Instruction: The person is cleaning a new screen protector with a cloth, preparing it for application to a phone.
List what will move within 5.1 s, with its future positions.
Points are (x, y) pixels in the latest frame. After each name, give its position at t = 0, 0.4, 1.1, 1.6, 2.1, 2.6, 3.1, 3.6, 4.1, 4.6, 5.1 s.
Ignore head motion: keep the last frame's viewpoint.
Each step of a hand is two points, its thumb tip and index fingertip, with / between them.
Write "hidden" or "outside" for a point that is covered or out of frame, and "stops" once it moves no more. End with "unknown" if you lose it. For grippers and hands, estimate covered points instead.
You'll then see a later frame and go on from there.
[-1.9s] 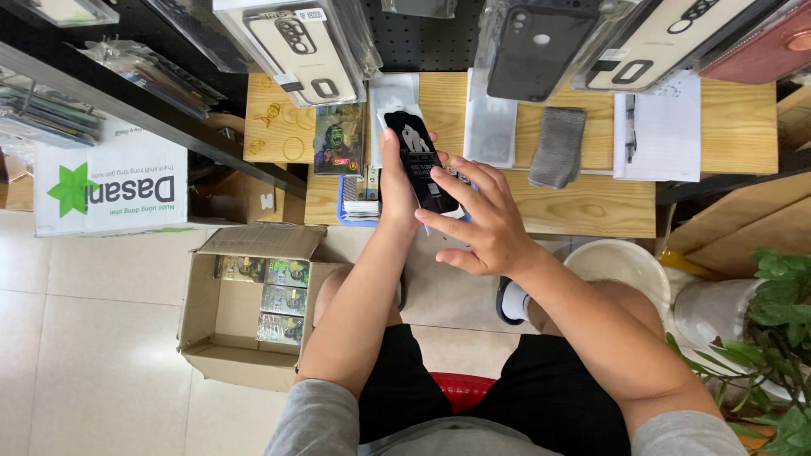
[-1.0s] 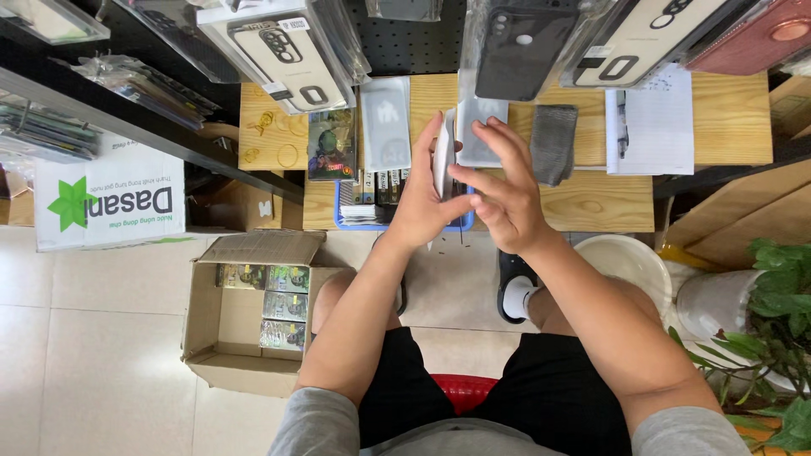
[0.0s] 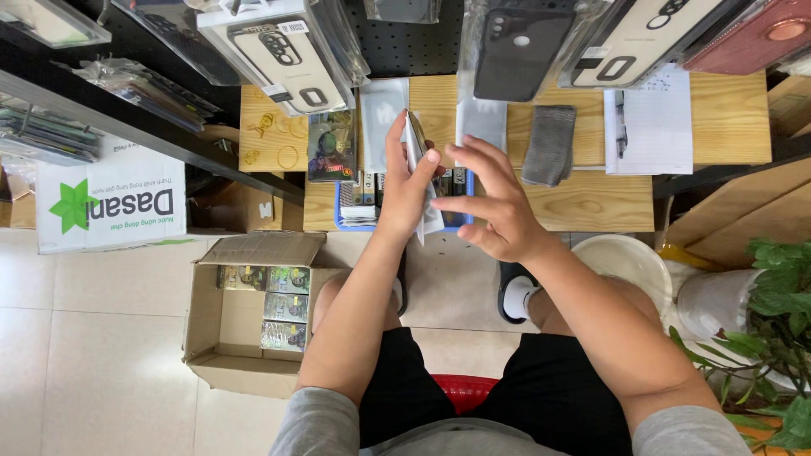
black screen protector with gorilla logo: (423, 158) (456, 180) (475, 185) (472, 179) (484, 185) (506, 174) stops
white protector sleeve: (419, 175) (441, 176) (461, 175) (456, 170) (459, 171) (441, 165) (448, 168) stops
left hand: (434, 148)/(400, 112) (451, 176)/(422, 119) (488, 209)/(451, 124) (488, 199)/(441, 119) (485, 204)/(445, 124) (453, 167)/(448, 129) (457, 168)/(449, 126) (459, 168)/(457, 127) (459, 169)/(460, 136) (459, 169)/(465, 145) (458, 167)/(465, 146)
right hand: (463, 236)/(433, 209) (478, 207)/(450, 166) (503, 183)/(481, 131) (492, 188)/(482, 126) (501, 165)/(479, 129) (558, 136)/(489, 114) (554, 139)/(486, 120) (552, 139)/(487, 120) (548, 136)/(485, 119) (547, 133)/(482, 125) (547, 131)/(480, 130)

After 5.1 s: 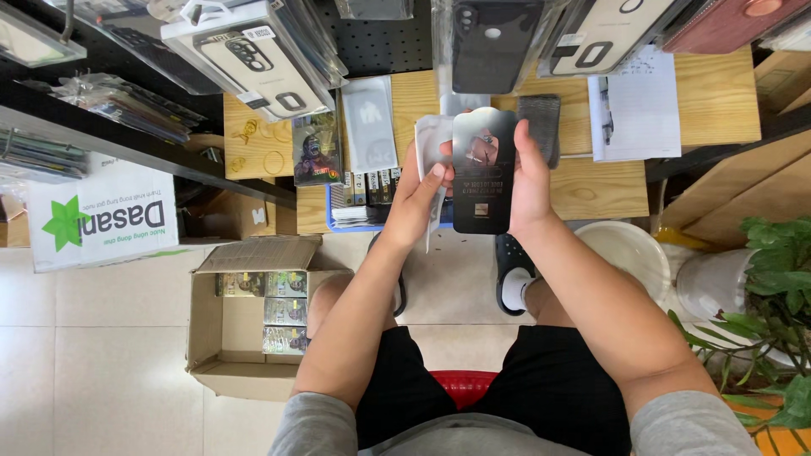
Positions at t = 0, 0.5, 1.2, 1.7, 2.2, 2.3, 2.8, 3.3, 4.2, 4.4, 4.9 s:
black screen protector with gorilla logo: (484, 171) (484, 171) (486, 173) (485, 174) (485, 174) (485, 173) (484, 172) (468, 167) (423, 183) (421, 181) (424, 157)
white protector sleeve: (432, 166) (432, 166) (432, 167) (432, 168) (431, 168) (432, 167) (432, 167) (425, 158) (418, 182) (415, 180) (403, 159)
left hand: (440, 164)/(446, 141) (441, 165)/(446, 143) (443, 165)/(444, 134) (443, 166)/(448, 139) (442, 166)/(449, 141) (441, 165)/(448, 140) (441, 166)/(447, 140) (444, 161)/(415, 113) (374, 153)/(462, 163) (375, 152)/(461, 160) (394, 138)/(427, 123)
right hand: (525, 122)/(459, 125) (530, 117)/(452, 140) (528, 129)/(462, 117) (533, 132)/(463, 120) (528, 132)/(462, 121) (527, 130)/(461, 122) (524, 128)/(459, 133) (493, 133)/(477, 104) (521, 131)/(535, 121) (502, 131)/(507, 122) (474, 150)/(481, 112)

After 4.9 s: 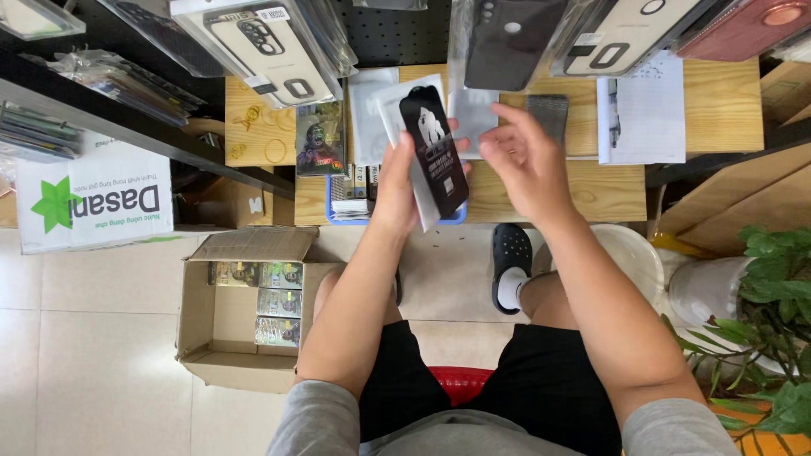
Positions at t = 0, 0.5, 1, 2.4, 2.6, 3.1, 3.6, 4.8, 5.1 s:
black screen protector with gorilla logo: (435, 151) (443, 138) (437, 165) (424, 175) (423, 173) (407, 170) (417, 178) (456, 193) (457, 197)
white protector sleeve: (413, 152) (421, 151) (405, 155) (417, 170) (418, 169) (400, 163) (411, 174) (443, 179) (444, 183)
gray cleaning cloth: (547, 129) (547, 129) (547, 129) (539, 135) (537, 141) (470, 172) (516, 171) (484, 154) (477, 161)
left hand: (405, 130)/(438, 117) (420, 134)/(427, 113) (390, 133)/(442, 112) (383, 137)/(456, 140) (383, 133)/(454, 139) (360, 140)/(425, 129) (366, 142)/(455, 149) (451, 161)/(457, 134) (449, 170)/(458, 145)
right hand: (485, 146)/(494, 108) (448, 188)/(489, 128) (483, 156)/(423, 181) (545, 136)/(554, 138) (534, 135)/(544, 135) (470, 187)/(481, 155) (516, 145)/(527, 128) (483, 143)/(502, 140) (472, 149)/(492, 150)

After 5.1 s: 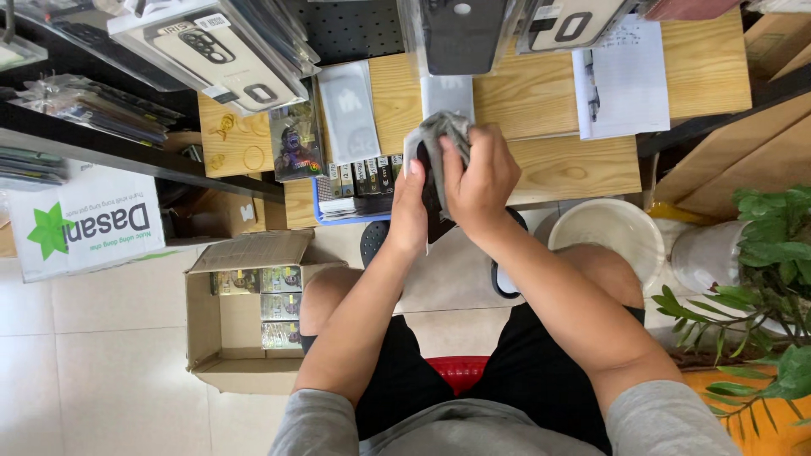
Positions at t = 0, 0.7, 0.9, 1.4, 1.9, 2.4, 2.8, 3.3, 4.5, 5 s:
black screen protector with gorilla logo: (433, 187) (403, 167) (371, 163) (397, 175) (418, 195) (415, 194) (396, 174) (414, 187) (350, 172) (411, 181)
white protector sleeve: (418, 175) (393, 160) (360, 154) (389, 169) (401, 186) (405, 185) (385, 164) (401, 178) (336, 161) (400, 172)
gray cleaning cloth: (444, 149) (398, 199) (379, 233) (504, 126) (424, 150) (426, 158) (408, 197) (406, 164) (426, 217) (438, 171)
left hand: (421, 161)/(429, 134) (361, 146)/(419, 137) (313, 138)/(397, 126) (354, 144)/(418, 132) (387, 148)/(431, 142) (389, 161)/(426, 156) (351, 139)/(413, 142) (378, 151)/(422, 143) (301, 138)/(366, 122) (381, 158)/(426, 136)
right hand: (441, 138)/(462, 136) (398, 196)/(412, 195) (391, 225)/(392, 232) (502, 116)/(523, 128) (431, 163)/(408, 154) (417, 180)/(398, 167) (397, 223)/(374, 226) (415, 174)/(395, 164) (439, 207)/(438, 199) (438, 153)/(463, 156)

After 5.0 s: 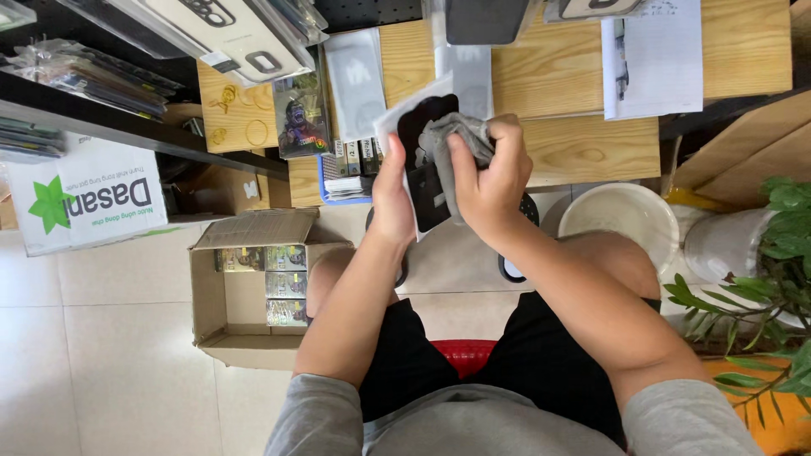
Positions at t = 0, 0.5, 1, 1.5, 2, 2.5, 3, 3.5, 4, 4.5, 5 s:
black screen protector with gorilla logo: (427, 162) (392, 144) (420, 157) (437, 174) (416, 165) (366, 154) (392, 156) (424, 168) (426, 173) (400, 158) (369, 137)
white protector sleeve: (416, 152) (380, 137) (408, 149) (421, 161) (405, 153) (350, 139) (380, 145) (412, 156) (413, 160) (387, 146) (355, 125)
gray cleaning cloth: (456, 152) (428, 186) (449, 135) (459, 127) (415, 173) (416, 222) (491, 127) (438, 143) (428, 126) (415, 169) (397, 210)
left hand: (396, 137)/(444, 113) (355, 128)/(391, 95) (398, 138)/(419, 99) (422, 143)/(434, 109) (386, 130)/(433, 119) (308, 118)/(380, 101) (345, 119)/(411, 100) (393, 132)/(425, 124) (394, 124)/(437, 120) (364, 118)/(405, 111) (323, 109)/(382, 83)
right hand: (457, 132)/(484, 136) (428, 172)/(443, 174) (451, 118)/(468, 118) (458, 115)/(477, 120) (415, 171)/(425, 169) (414, 222)/(429, 214) (511, 104)/(518, 107) (418, 174)/(407, 166) (427, 143)/(412, 130) (402, 210)/(385, 190) (390, 233)/(374, 230)

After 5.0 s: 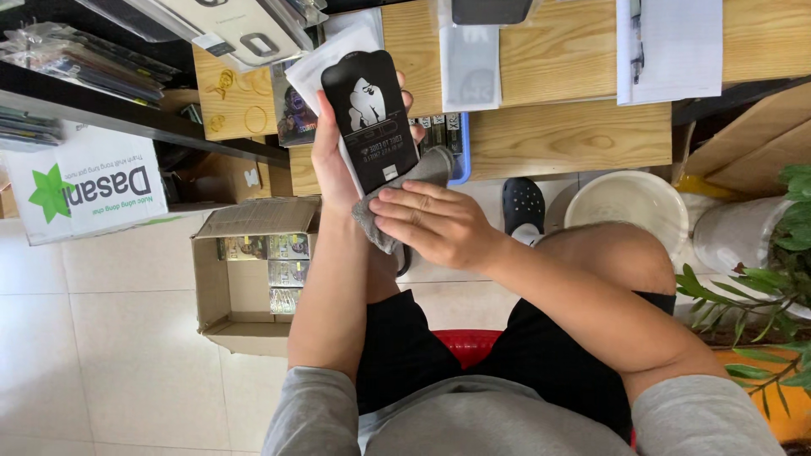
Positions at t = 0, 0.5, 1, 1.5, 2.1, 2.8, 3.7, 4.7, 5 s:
black screen protector with gorilla logo: (370, 123) (427, 153) (410, 144) (357, 133) (386, 134) (408, 140) (435, 159) (386, 145) (391, 147)
white protector sleeve: (355, 110) (413, 142) (396, 131) (341, 119) (370, 123) (394, 129) (422, 145) (375, 133) (382, 135)
gray cleaning cloth: (399, 200) (424, 123) (425, 152) (394, 241) (436, 174) (447, 147) (434, 132) (496, 113) (497, 119)
left hand: (321, 93)/(382, 65) (393, 110)/(436, 95) (369, 104)/(422, 106) (297, 100)/(367, 70) (334, 103)/(409, 77) (369, 112)/(398, 86) (412, 118)/(438, 124) (328, 108)/(420, 100) (339, 110)/(410, 93)
right hand: (393, 224)/(376, 221) (432, 124)/(416, 119) (397, 177)/(387, 171) (404, 253)/(387, 248) (433, 159)/(457, 157) (447, 126)/(467, 126) (437, 126)/(451, 117) (523, 76)/(526, 82) (515, 70)/(517, 79)

